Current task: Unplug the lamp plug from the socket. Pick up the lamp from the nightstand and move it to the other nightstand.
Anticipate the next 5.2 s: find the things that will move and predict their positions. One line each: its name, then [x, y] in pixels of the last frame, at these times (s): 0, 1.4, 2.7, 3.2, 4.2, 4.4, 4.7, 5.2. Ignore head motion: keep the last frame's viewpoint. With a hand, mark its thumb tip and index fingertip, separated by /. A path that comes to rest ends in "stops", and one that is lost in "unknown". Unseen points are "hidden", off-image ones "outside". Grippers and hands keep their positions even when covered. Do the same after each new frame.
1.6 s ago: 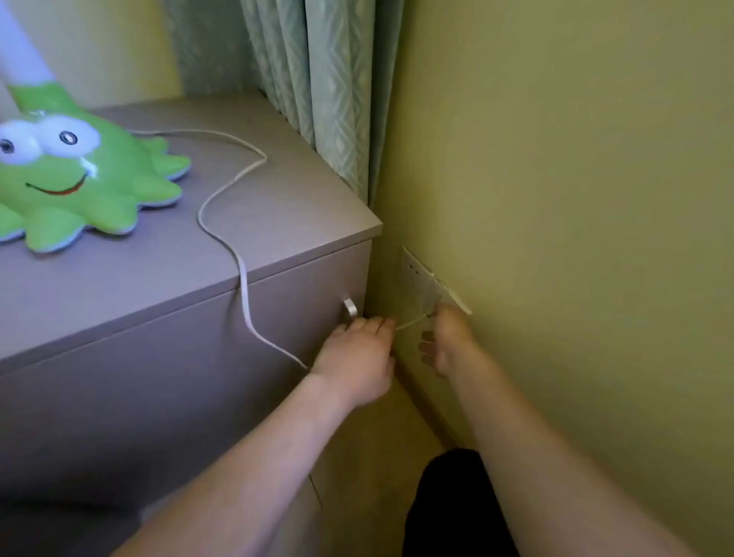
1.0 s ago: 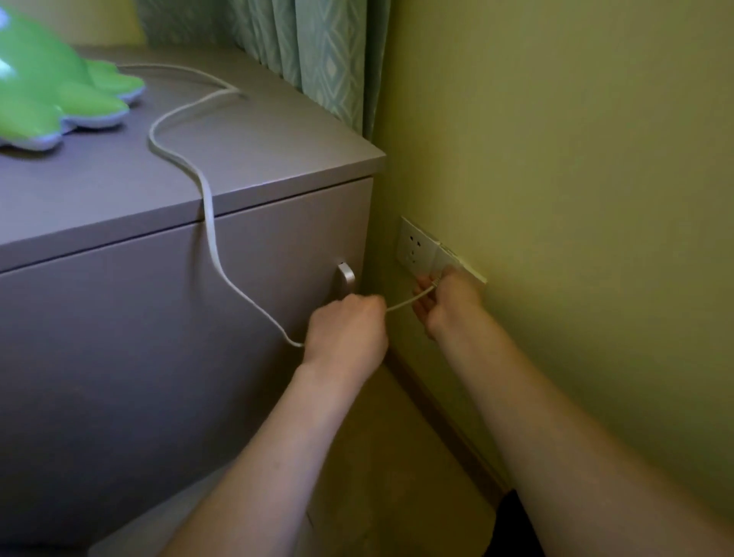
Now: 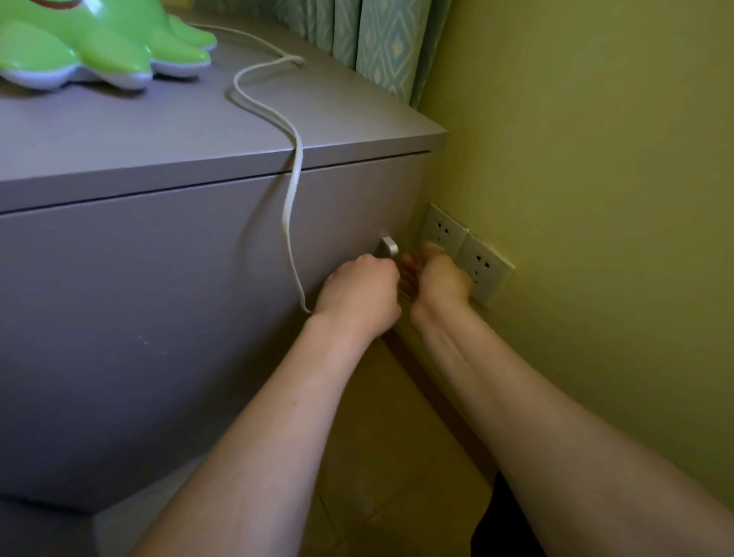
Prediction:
green octopus desk lamp: [92, 34] [92, 34] outside outside hidden hidden hidden hidden
white lamp plug with cord: [424, 258] [554, 164] hidden outside hidden hidden hidden hidden
left hand: [386, 287]/[386, 291] [417, 248]/[401, 235] unknown
right hand: [431, 258]/[423, 256] [539, 155]/[520, 164] unknown

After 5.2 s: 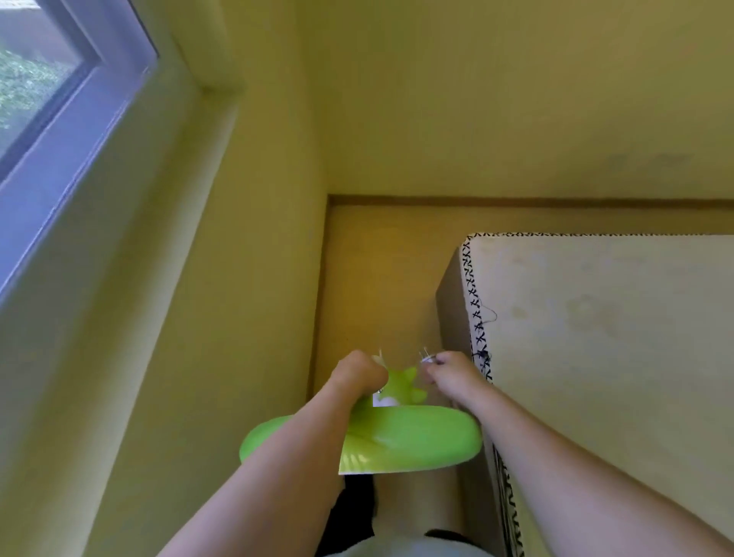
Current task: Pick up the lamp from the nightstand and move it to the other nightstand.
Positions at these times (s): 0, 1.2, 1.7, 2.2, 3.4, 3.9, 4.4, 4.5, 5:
green octopus desk lamp: [392, 393] [412, 122] [472, 114] [569, 112] outside outside outside outside outside
white lamp plug with cord: [429, 361] [459, 84] [525, 84] [623, 77] outside outside outside outside outside
left hand: [374, 372]/[371, 371] [416, 85]/[414, 91] [489, 71]/[486, 77] [592, 61]/[593, 68] outside outside outside outside outside
right hand: [419, 364]/[419, 377] [456, 85]/[451, 91] [521, 79]/[513, 91] [619, 72]/[608, 84] outside outside outside outside outside

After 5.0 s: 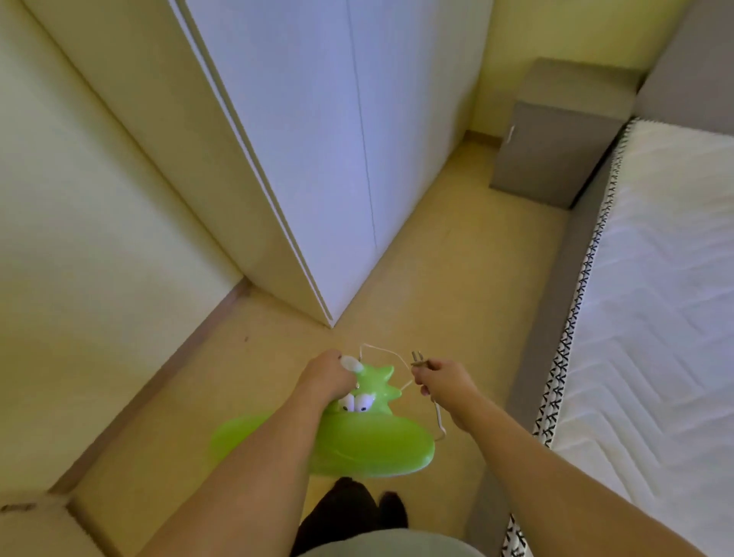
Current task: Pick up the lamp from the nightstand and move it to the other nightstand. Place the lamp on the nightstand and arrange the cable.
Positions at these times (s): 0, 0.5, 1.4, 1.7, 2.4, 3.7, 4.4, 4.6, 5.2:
green octopus desk lamp: [365, 396] [428, 286] [506, 164] [528, 132] [552, 41] [613, 28] [588, 67] [585, 72] [580, 74]
white lamp plug with cord: [420, 363] [477, 240] [568, 112] [580, 89] outside outside [626, 52] [621, 68] [614, 79]
left hand: [351, 380]/[342, 361] [424, 246]/[425, 243] [519, 113]/[516, 117] [541, 83]/[536, 84] [556, 2]/[560, 1] outside [611, 17]/[604, 23] [608, 22]/[603, 29] [627, 21]/[623, 27]
right hand: [416, 371]/[414, 380] [471, 244]/[469, 247] [563, 112]/[560, 115] [576, 91]/[572, 91] outside/[597, 4] outside [630, 48]/[623, 56] [624, 63]/[619, 71] [623, 64]/[621, 72]

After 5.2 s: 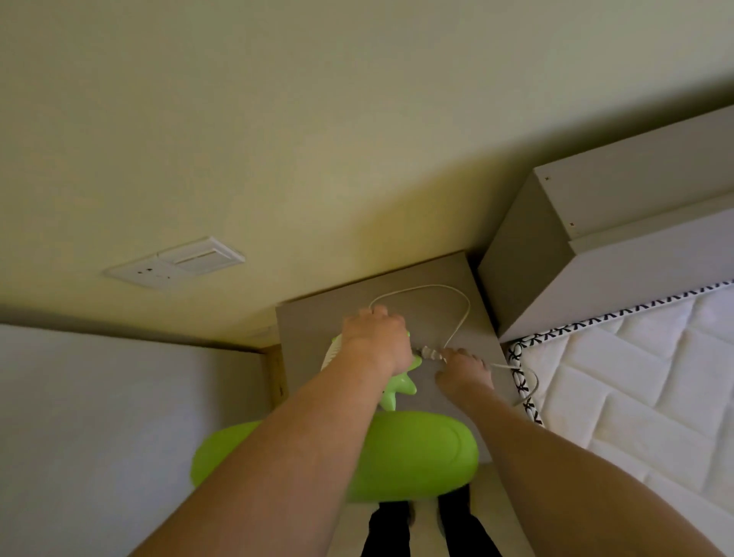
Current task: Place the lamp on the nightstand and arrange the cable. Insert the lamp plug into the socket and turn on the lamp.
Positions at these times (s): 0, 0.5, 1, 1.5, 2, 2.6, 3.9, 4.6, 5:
white lamp plug with cord: [431, 353] [431, 353] [431, 353] [431, 353] [431, 353] [431, 353] [248, 396] [255, 345] [260, 339]
left hand: [397, 344]/[391, 323] [481, 381]/[459, 346] [557, 550]/[555, 490] [450, 404]/[447, 379] [423, 398]/[422, 374] [391, 403]/[395, 382] [247, 407]/[253, 415] [256, 353]/[256, 358] [258, 350]/[261, 350]
right hand: [444, 374]/[443, 357] [497, 441]/[494, 400] [538, 530]/[536, 481] [473, 389]/[477, 357] [477, 367]/[476, 352] [486, 379]/[484, 365] [265, 416]/[263, 390] [267, 379]/[264, 356] [272, 378]/[268, 356]

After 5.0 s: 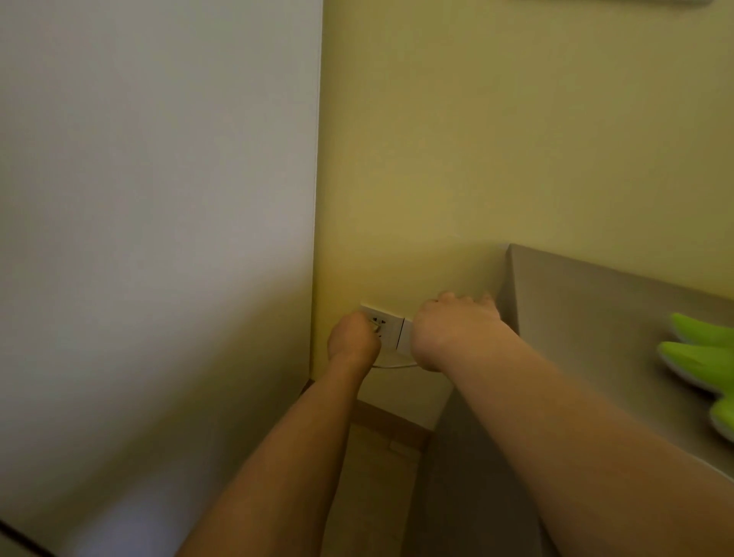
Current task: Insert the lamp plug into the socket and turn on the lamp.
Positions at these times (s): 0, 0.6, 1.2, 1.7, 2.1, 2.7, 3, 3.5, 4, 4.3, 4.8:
white lamp plug with cord: [374, 328] [379, 325] [381, 328] [379, 327] [385, 327] [393, 345] [393, 345] hidden hidden hidden hidden
left hand: [368, 333]/[369, 338] [377, 329]/[377, 340] [380, 331]/[384, 342] [376, 333]/[382, 341] [378, 327]/[378, 329] [376, 301]/[376, 309] [532, 208]/[492, 220] outside outside outside outside
right hand: [435, 337]/[436, 311] [445, 364]/[437, 340] [452, 370]/[438, 338] [449, 365]/[438, 348] [447, 361]/[442, 349] [488, 331]/[485, 289] outside/[709, 243] outside outside outside outside

